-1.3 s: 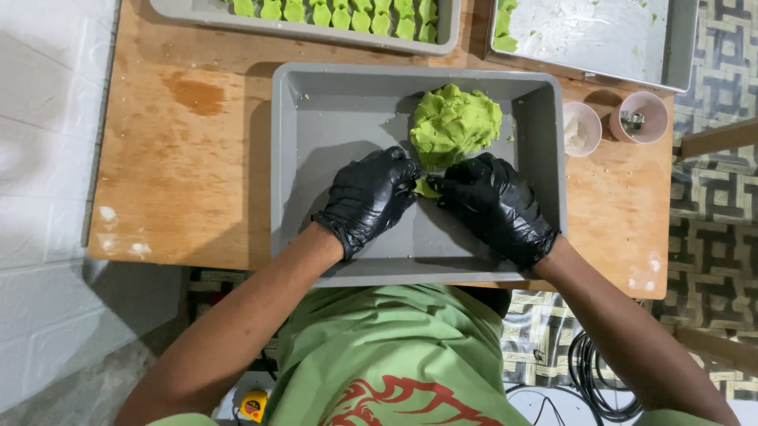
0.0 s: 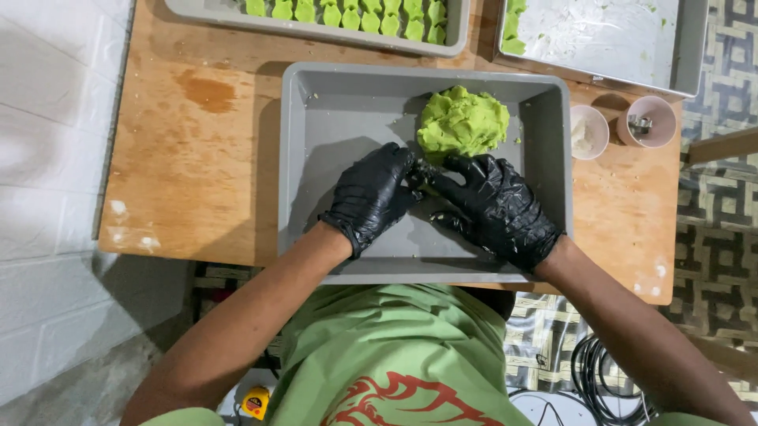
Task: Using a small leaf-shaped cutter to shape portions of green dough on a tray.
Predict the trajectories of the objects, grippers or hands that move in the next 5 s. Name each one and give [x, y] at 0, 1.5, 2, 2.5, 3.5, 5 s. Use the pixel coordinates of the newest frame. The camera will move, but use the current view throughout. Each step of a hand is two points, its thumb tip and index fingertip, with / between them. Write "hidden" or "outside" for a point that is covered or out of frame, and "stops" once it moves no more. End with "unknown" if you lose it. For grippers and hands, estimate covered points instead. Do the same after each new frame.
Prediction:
left hand: [416, 191]/[413, 156] [413, 188]/[413, 148] [412, 189]/[406, 137] [421, 193]/[417, 167] [415, 188]/[410, 165] [416, 192]/[414, 177]
right hand: [437, 220]/[423, 175] [433, 219]/[425, 177] [437, 197]/[428, 150] [466, 198]/[462, 184] [435, 210]/[437, 177] [429, 196]/[430, 171]

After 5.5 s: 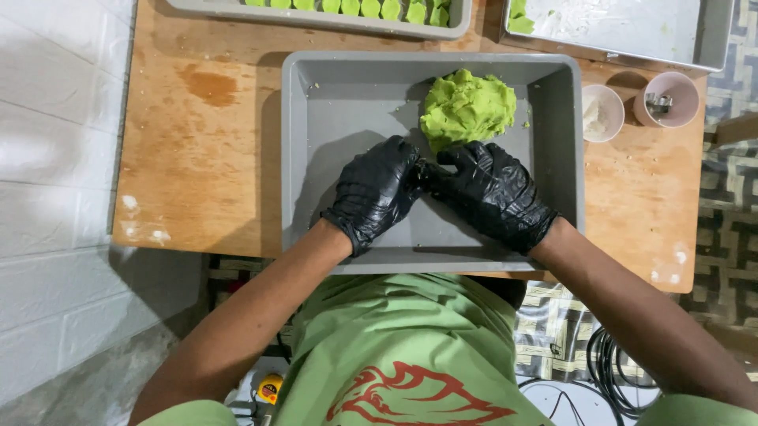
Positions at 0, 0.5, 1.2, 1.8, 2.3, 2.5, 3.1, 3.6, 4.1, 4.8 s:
left hand: [418, 179]/[413, 150] [416, 182]/[409, 147] [418, 187]/[410, 147] [422, 184]/[423, 163] [422, 180]/[417, 164] [421, 178]/[414, 173] [421, 184]/[412, 172] [424, 176]/[420, 165] stops
right hand: [428, 195]/[420, 173] [422, 193]/[415, 164] [442, 210]/[426, 169] [443, 220]/[437, 182] [453, 216]/[441, 178] [454, 210]/[442, 175] [450, 195]/[445, 167] [454, 197]/[456, 160] [435, 197]/[443, 172] [444, 193]/[445, 160]

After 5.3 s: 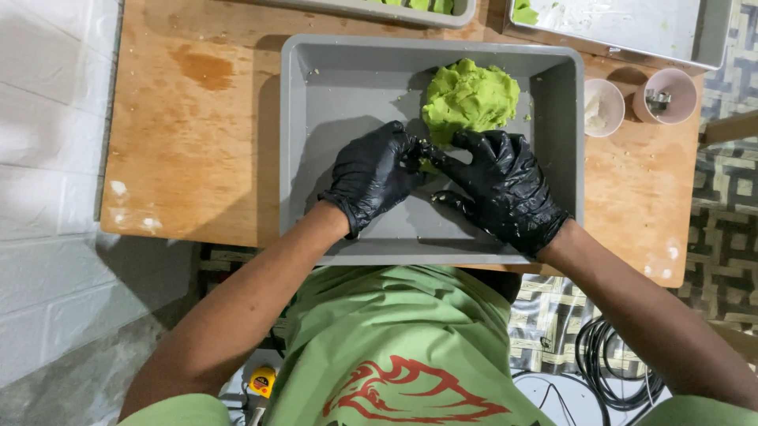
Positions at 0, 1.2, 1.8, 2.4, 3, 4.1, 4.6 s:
right hand: [435, 198]/[430, 155] [452, 203]/[453, 167] [441, 215]/[443, 180] [445, 196]/[445, 164] [446, 206]/[441, 165] [441, 186]/[441, 149] [444, 176]/[448, 163]

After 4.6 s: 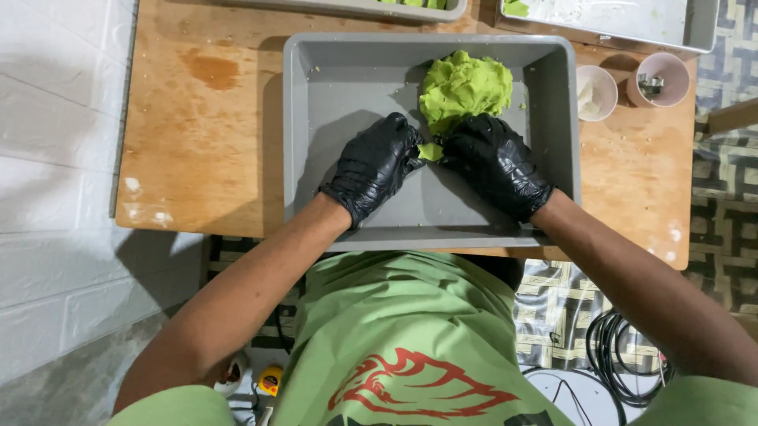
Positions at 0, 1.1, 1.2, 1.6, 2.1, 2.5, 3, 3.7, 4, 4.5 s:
small metal leaf-shaped cutter: [426, 151] [409, 95] [412, 98] [413, 103] [419, 103] [423, 110] [435, 159] stops
small green dough piece: [430, 151] [427, 149] [426, 150] [424, 151] [431, 158] [545, 10] outside outside hidden hidden
left hand: [421, 153]/[414, 144] [406, 104]/[395, 94] [410, 106]/[394, 103] [416, 107]/[401, 107] [409, 110]/[404, 93] [423, 115]/[420, 98] [427, 160]/[428, 142] [422, 168]/[426, 149] [426, 179]/[430, 147] [425, 169]/[422, 143]
right hand: [441, 162]/[444, 149] [426, 163]/[423, 123] [421, 160]/[418, 127] [420, 156]/[413, 129] [423, 166]/[422, 143] [542, 32]/outside outside outside [539, 17]/outside [493, 93]/[503, 69]

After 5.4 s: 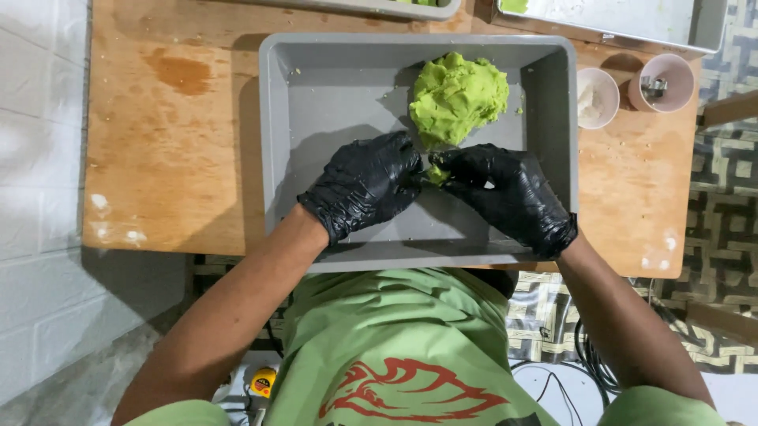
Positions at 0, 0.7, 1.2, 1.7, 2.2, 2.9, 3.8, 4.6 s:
left hand: [421, 186]/[423, 151] [431, 190]/[426, 145] [424, 181]/[425, 144] [417, 176]/[417, 139] [419, 182]/[421, 145] [418, 179]/[420, 138] [418, 179]/[417, 151] [423, 183]/[413, 172]
right hand: [443, 182]/[442, 166] [430, 191]/[446, 164] [452, 183]/[463, 172] [448, 182]/[449, 168] [438, 194]/[442, 177] [414, 178]/[417, 165] [457, 211]/[449, 188] [444, 205]/[448, 176]

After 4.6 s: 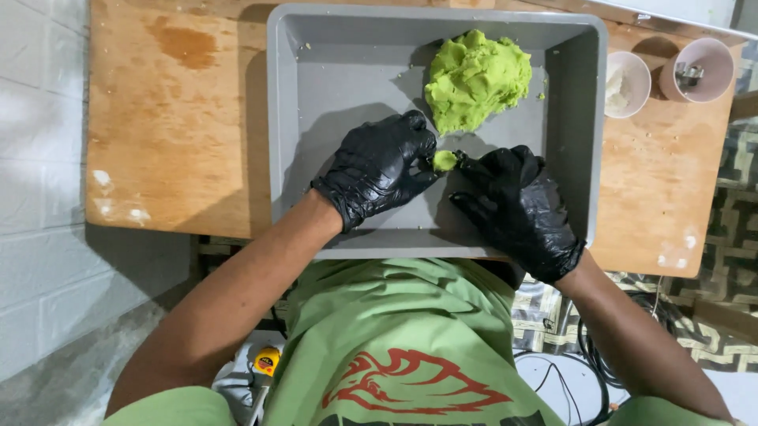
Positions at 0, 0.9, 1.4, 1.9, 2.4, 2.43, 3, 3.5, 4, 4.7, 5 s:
left hand: [435, 173]/[426, 160] [427, 164]/[426, 138] [432, 162]/[428, 137] [426, 164]/[425, 134] [424, 165]/[422, 126] [424, 165]/[422, 126] [426, 165]/[423, 129] [425, 163]/[421, 138] [426, 170]/[424, 128] stops
right hand: [456, 197]/[462, 166] [440, 174]/[440, 142] [434, 178]/[436, 153] [444, 182]/[437, 160] [435, 191]/[436, 171] [440, 188]/[440, 168] [454, 178]/[451, 152] [453, 200]/[438, 159] [500, 168]/[501, 135] [465, 170]/[472, 151] [439, 162]/[449, 151]

